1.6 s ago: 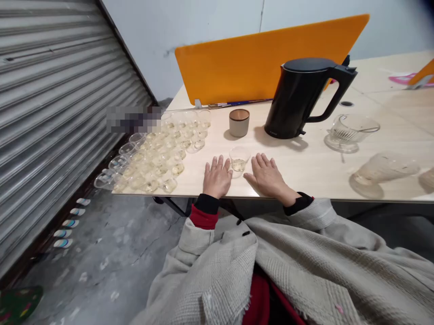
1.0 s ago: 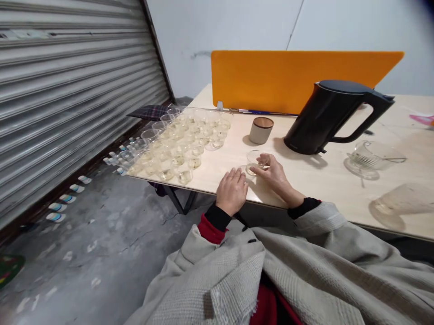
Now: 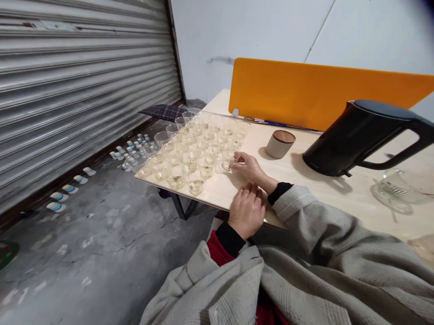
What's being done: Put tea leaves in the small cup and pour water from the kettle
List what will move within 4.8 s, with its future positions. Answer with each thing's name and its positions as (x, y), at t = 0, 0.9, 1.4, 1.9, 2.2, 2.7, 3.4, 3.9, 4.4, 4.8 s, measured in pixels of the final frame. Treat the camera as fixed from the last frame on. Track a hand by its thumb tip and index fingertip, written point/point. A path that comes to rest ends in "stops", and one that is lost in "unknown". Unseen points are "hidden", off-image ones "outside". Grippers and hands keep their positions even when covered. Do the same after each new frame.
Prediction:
small clear plastic cup: hidden hidden outside outside outside outside (280, 173) stops
right hand: (230, 165)/(235, 161) (240, 170)/(241, 158) outside outside outside outside (285, 175)/(279, 178) (282, 175)/(276, 176) (287, 141)/(300, 127) (271, 141)/(282, 129)

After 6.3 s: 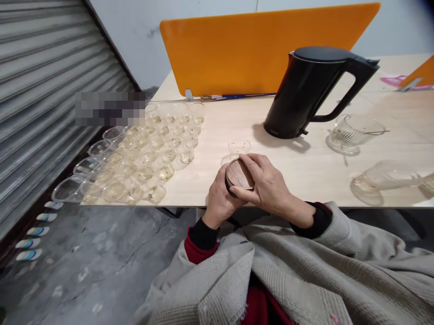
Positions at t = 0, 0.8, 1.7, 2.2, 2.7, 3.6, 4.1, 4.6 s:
beige ceramic tea canister: (236, 179) (240, 179) (242, 180) (243, 180) (247, 184) (250, 188) (250, 189) (250, 192)
round wooden lid: (241, 175) (292, 163) stops
long gold spoon: (363, 133) (363, 133) (363, 132) (332, 147) (274, 176) (274, 180) (269, 187) (267, 191)
left hand: (251, 192)/(232, 161) (250, 191)/(232, 163) (252, 193)/(232, 163) (254, 195)/(232, 164) (259, 201)/(234, 166) (259, 204)/(237, 169) (260, 205)/(237, 170) (260, 209)/(238, 172)
right hand: (229, 189)/(233, 154) (279, 165)/(290, 151) (374, 131)/(369, 133) unknown

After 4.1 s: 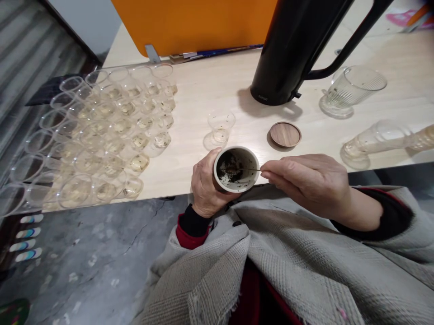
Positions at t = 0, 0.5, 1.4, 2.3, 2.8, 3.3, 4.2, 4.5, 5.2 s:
beige ceramic tea canister: (236, 171) (236, 174) (228, 162) (225, 162) (226, 162) (231, 166) (230, 165) (225, 168) (267, 132)
round wooden lid: (285, 135) (285, 135) (285, 135) (285, 135) (285, 135) (285, 135) (248, 157) (226, 165) (281, 120)
long gold spoon: (255, 171) (253, 177) (258, 138) (330, 72) (351, 83) (365, 89) (373, 88) stops
left hand: (247, 186)/(218, 153) (248, 190)/(219, 156) (241, 179)/(211, 148) (237, 176)/(208, 148) (237, 175)/(208, 148) (244, 179)/(213, 150) (249, 178)/(218, 150) (250, 178)/(218, 150) (253, 191)/(224, 149)
right hand: (263, 174)/(260, 178) (264, 179)/(266, 182) (289, 118)/(289, 132) (388, 61)/(379, 63) unknown

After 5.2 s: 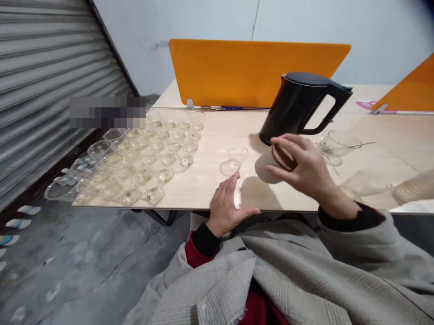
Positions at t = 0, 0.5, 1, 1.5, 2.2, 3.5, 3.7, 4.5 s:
beige ceramic tea canister: (274, 162) (239, 128) (233, 132) stops
round wooden lid: (284, 155) (242, 118) (234, 123) stops
black electric kettle: (293, 109) (293, 109) (293, 109) (293, 109) (291, 111) (309, 162) (306, 163) (303, 163)
left hand: (261, 212)/(240, 172) (262, 213)/(248, 179) (251, 198)/(241, 174) (237, 174)/(228, 155) (240, 181)/(240, 175) (299, 189)/(278, 165) (298, 190)/(278, 168) (297, 187)/(278, 168)
right hand: (264, 165)/(265, 140) (232, 125)/(236, 110) (225, 134)/(225, 119) (241, 116)/(237, 111) (329, 103)/(334, 101) (356, 115)/(380, 137) (344, 112)/(368, 132) (315, 110)/(351, 126)

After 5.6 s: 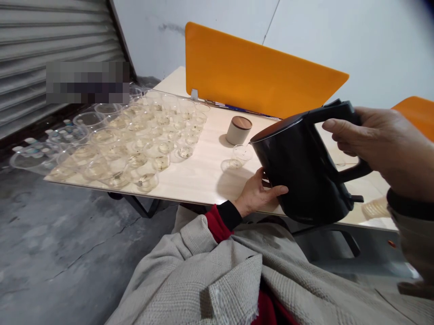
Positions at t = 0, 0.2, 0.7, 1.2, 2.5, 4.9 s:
black electric kettle: (301, 169) (301, 169) (301, 169) (308, 167) (294, 125) (297, 124)
left hand: (292, 188)/(276, 174) (292, 188)/(276, 173) (293, 187)/(276, 173) (296, 192)/(281, 168) (270, 179)/(269, 177) (230, 173)/(234, 158)
right hand: (321, 125)/(337, 137) (320, 124)/(338, 137) (321, 126)/(338, 136) (354, 133)/(369, 148) (327, 118)/(326, 121) (245, 177)/(244, 157)

